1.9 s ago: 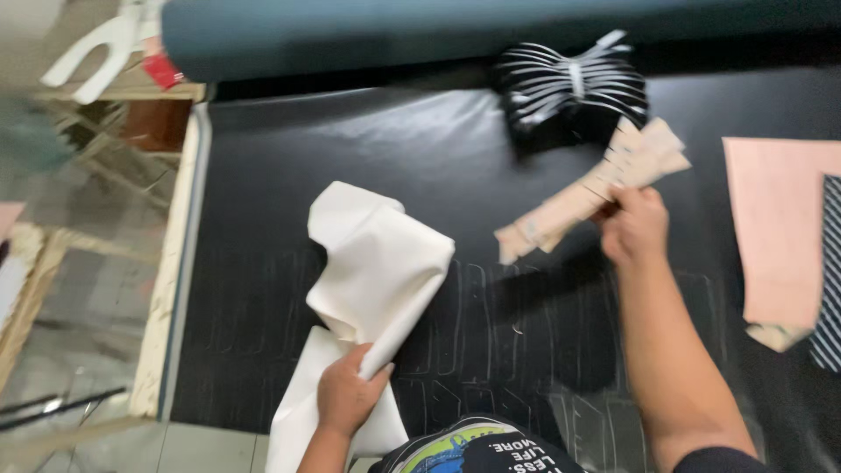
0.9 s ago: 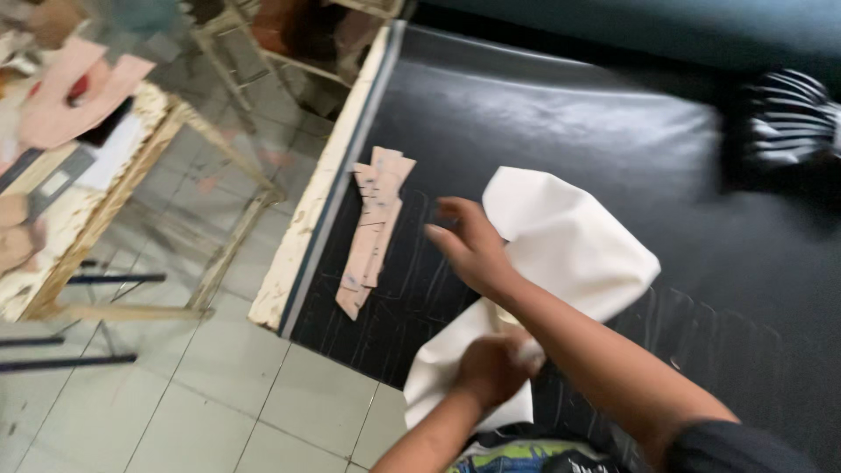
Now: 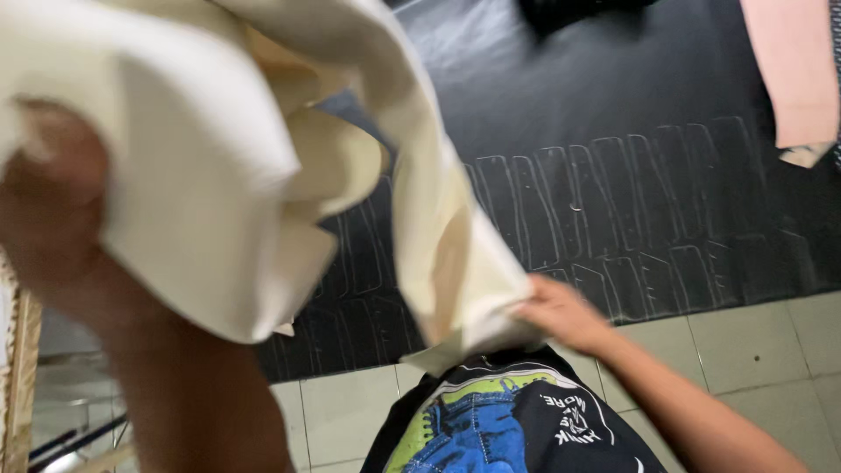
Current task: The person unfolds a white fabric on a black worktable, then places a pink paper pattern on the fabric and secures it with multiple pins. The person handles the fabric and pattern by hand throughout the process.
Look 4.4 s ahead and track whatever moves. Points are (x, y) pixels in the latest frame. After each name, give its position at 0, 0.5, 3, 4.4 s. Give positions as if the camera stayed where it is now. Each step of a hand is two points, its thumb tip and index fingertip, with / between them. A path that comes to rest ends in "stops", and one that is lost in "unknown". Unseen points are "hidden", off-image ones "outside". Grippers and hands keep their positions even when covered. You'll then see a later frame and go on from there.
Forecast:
white fabric sheet: (276, 145) (693, 195) (625, 224) (569, 183)
left hand: (144, 151)/(138, 131) (352, 200)/(348, 188) (440, 303)/(423, 277) (506, 270)/(471, 253)
right hand: (516, 310)/(509, 295) outside (801, 181)/(824, 114) (579, 279)/(567, 270)

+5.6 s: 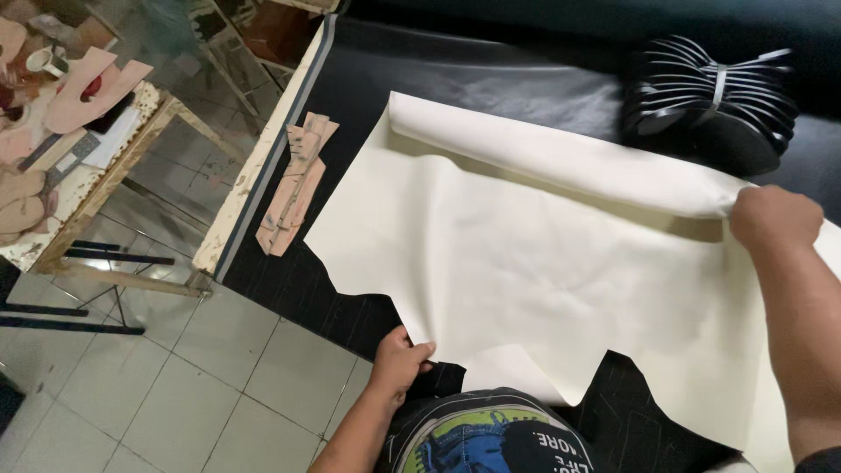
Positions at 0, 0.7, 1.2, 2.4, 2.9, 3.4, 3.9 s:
white fabric sheet: (552, 263) (588, 288) (599, 309) (581, 268) (537, 245) stops
left hand: (432, 343)/(431, 336) (412, 327)/(416, 328) (420, 347)/(421, 360) (450, 122)/(439, 103) (433, 304)/(432, 270) (403, 308)/(405, 272) (391, 308)/(394, 269)
right hand: (742, 207)/(746, 194) (592, 366)/(628, 375) (633, 407)/(667, 402) (531, 183)/(555, 152) (464, 290)/(479, 255) (452, 295)/(477, 259) (417, 295)/(445, 260)

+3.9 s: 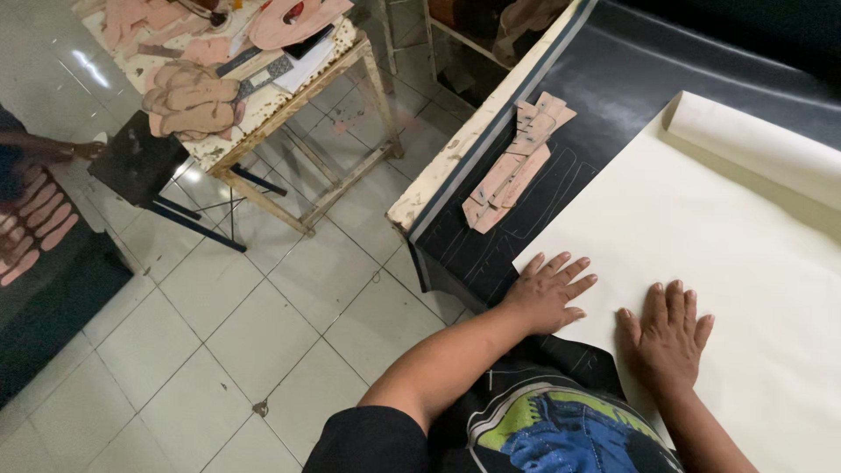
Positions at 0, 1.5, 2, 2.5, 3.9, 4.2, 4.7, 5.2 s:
stack of brownish sole templates: (193, 100) (193, 100) (193, 100) (193, 100) (191, 93) (188, 86) (187, 79) (187, 79)
left hand: (583, 314)/(594, 276) (512, 301)/(543, 274) (344, 203)/(349, 193) (250, 154)/(242, 139) (177, 69)/(178, 58) (182, 63)/(184, 51) (135, 35)/(114, 31) (113, 43)/(117, 45)
right hand: (623, 311)/(660, 284) (577, 263)/(608, 247) (582, 245)/(606, 234) unknown

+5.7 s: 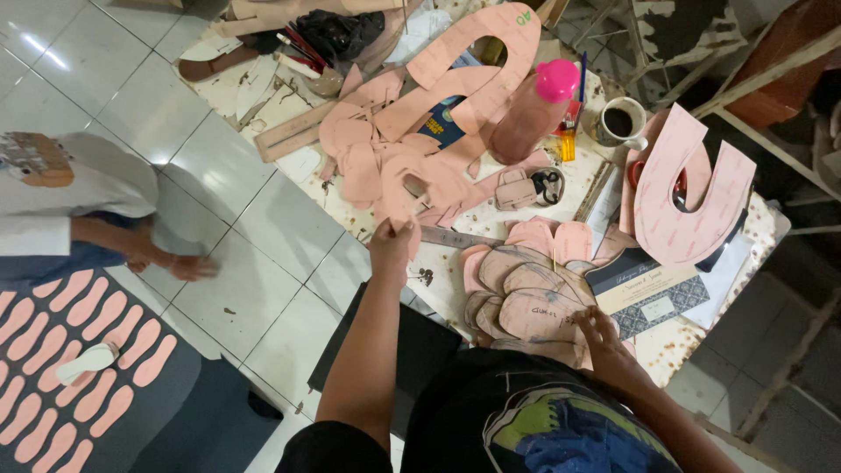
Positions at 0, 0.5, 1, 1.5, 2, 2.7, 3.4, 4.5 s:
pink U-shaped pattern with crossbar: hidden hidden hidden hidden hidden (299, 122) (493, 282) (580, 242)
fanned bunch of pointed pink patterns: (360, 122) (361, 125) (370, 128) (373, 126) (383, 125) (261, 101) (460, 270) (441, 264)
bunch of curved pink pattern pieces: (418, 191) (440, 198) stops
left hand: (408, 221)/(404, 221) (389, 178)/(350, 156) (368, 164)/(334, 154) (360, 163)/(325, 151) (363, 141)/(353, 138) (293, 162)/(283, 157) (460, 313)/(456, 299) (430, 293)/(428, 281)
right hand: (574, 368)/(573, 309) (579, 377)/(574, 313) (577, 379)/(578, 316) (573, 384)/(578, 318) (568, 384)/(578, 316) (567, 373)/(575, 310) (562, 311)/(563, 299) (595, 311)/(592, 315)

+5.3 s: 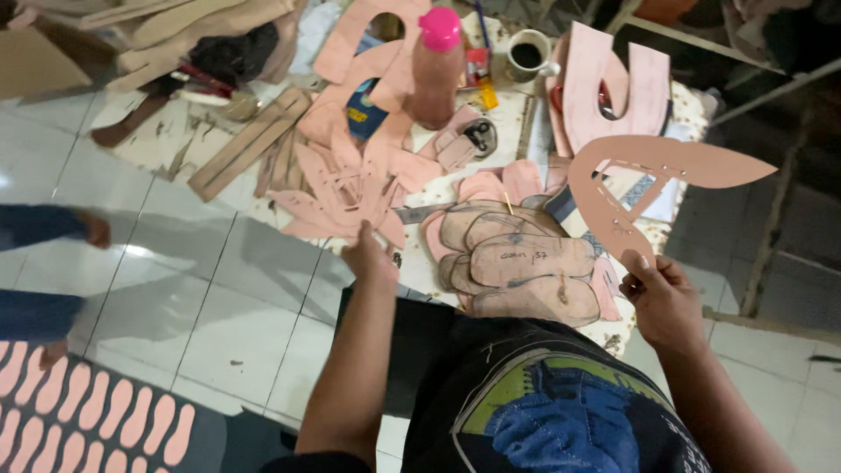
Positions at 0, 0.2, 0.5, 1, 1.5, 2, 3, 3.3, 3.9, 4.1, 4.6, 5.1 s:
pink U-shaped pattern with crossbar: (644, 188) (649, 218) (688, 260) (719, 295) (733, 335) (726, 355) outside outside outside outside outside outside
stack of brownish sole templates: (519, 263) (519, 263) (519, 263) (519, 263) (519, 263) (502, 265) (480, 246) (480, 246) hidden hidden hidden hidden
thin pen refill: (507, 200) (507, 200) (515, 191) (530, 174) hidden hidden hidden hidden hidden (734, 83) outside outside
left hand: (368, 219)/(358, 228) (466, 212)/(460, 217) (522, 196)/(502, 195) (509, 145)/(514, 147) (491, 186)/(487, 188) (581, 318)/(591, 289) (696, 130)/(693, 122) (684, 78)/(675, 76) (689, 75)/(666, 56) (725, 67)/(707, 47) outside outside
right hand: (641, 260)/(638, 260) (647, 283)/(642, 283) (681, 325)/(675, 325) (709, 361)/(699, 360) (730, 404)/(719, 401) (725, 422)/(715, 418) outside outside outside outside outside outside

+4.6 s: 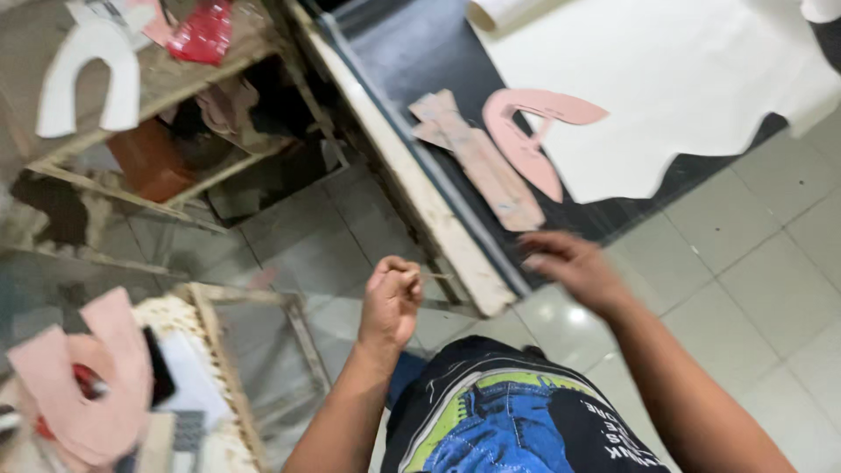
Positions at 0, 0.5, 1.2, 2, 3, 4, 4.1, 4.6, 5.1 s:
pink U-shaped pattern with crossbar: (539, 131) (539, 131) (539, 128) (599, 124) (593, 134) stops
thin pen refill: (428, 276) (628, 254) (655, 139) (630, 125) hidden hidden hidden hidden hidden
left hand: (409, 276)/(401, 268) (618, 256)/(613, 249) (506, 119)/(484, 92) (562, 187)/(540, 177) (570, 181)/(548, 158) stops
right hand: (537, 260)/(534, 235) (656, 252)/(636, 251) (658, 148)/(638, 149) (628, 138)/(624, 139) (628, 138)/(624, 103) stops

